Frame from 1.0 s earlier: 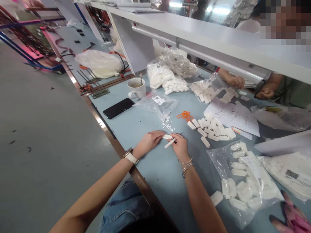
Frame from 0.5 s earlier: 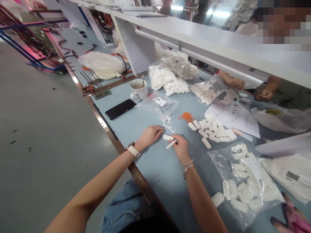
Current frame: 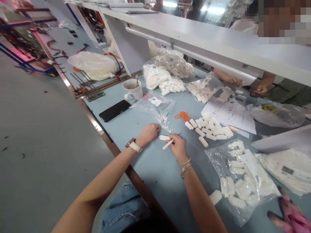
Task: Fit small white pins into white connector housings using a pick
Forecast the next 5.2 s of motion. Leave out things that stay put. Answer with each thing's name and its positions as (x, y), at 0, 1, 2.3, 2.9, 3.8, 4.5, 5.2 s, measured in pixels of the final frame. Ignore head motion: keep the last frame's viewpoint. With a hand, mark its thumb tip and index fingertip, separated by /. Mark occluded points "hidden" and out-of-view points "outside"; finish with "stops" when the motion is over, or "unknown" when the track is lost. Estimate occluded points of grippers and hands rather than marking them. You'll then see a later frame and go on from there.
left hand: (158, 130)/(159, 133) (164, 136)/(165, 137) (166, 130)/(166, 131) (166, 133)/(168, 133) (165, 136)/(167, 139) (165, 136)/(168, 137) (167, 137)/(167, 134)

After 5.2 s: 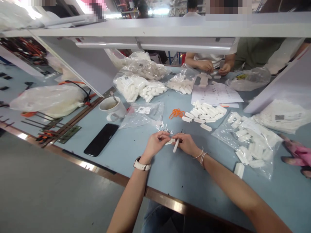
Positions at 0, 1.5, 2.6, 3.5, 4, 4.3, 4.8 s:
left hand: (171, 139)/(169, 136) (166, 136)/(166, 137) (171, 139)/(171, 139) (159, 132)/(161, 130) (163, 136)/(164, 137) (161, 135)/(163, 137) (171, 138)/(172, 140)

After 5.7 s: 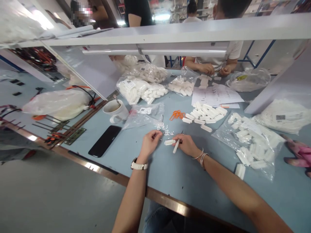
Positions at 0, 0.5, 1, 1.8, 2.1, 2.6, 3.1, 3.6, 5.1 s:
left hand: (162, 134)/(163, 136) (161, 138)/(163, 140) (172, 140)/(174, 141) (169, 137)/(170, 138) (169, 138)/(171, 139) (166, 137)/(167, 138) (171, 140)/(173, 141) (172, 140)/(173, 142) (161, 134)/(163, 134)

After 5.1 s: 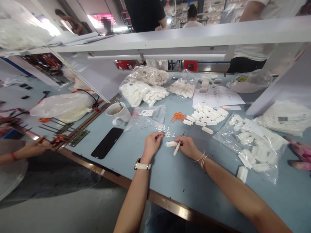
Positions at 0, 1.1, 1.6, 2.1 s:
left hand: (163, 136)/(164, 136) (159, 140)/(160, 142) (159, 140)/(160, 141) (165, 139)/(165, 141)

